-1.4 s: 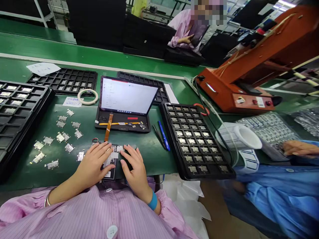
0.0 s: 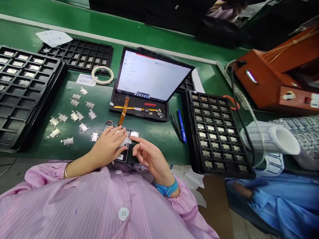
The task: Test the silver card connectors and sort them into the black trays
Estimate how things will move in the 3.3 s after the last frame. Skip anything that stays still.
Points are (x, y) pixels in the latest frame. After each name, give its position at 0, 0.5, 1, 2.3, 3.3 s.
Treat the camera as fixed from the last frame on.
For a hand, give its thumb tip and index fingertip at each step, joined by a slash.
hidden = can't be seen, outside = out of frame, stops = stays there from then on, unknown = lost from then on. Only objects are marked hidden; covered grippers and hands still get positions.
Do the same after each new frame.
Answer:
silver card connector: (134, 135) (134, 135) (136, 135) (142, 141) (157, 132)
small black memory card: hidden hidden hidden (167, 147) (155, 140)
left hand: (125, 145)/(129, 135) (125, 145)/(128, 135) (127, 143)/(129, 136) (145, 142)/(142, 142) (95, 138)/(94, 135)
right hand: (140, 141)/(131, 137) (142, 140)/(130, 137) (137, 138)/(137, 131) (167, 147)/(163, 155) (158, 140)/(153, 141)

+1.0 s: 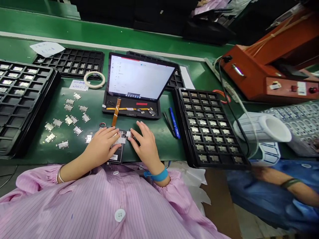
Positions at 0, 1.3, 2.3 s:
silver card connector: (129, 134) (133, 139) (146, 129)
small black memory card: hidden (157, 144) (145, 137)
left hand: (120, 143)/(122, 135) (136, 139)/(134, 140) (89, 140)/(88, 137)
right hand: (130, 137)/(129, 130) (157, 143)/(154, 151) (148, 137)/(143, 138)

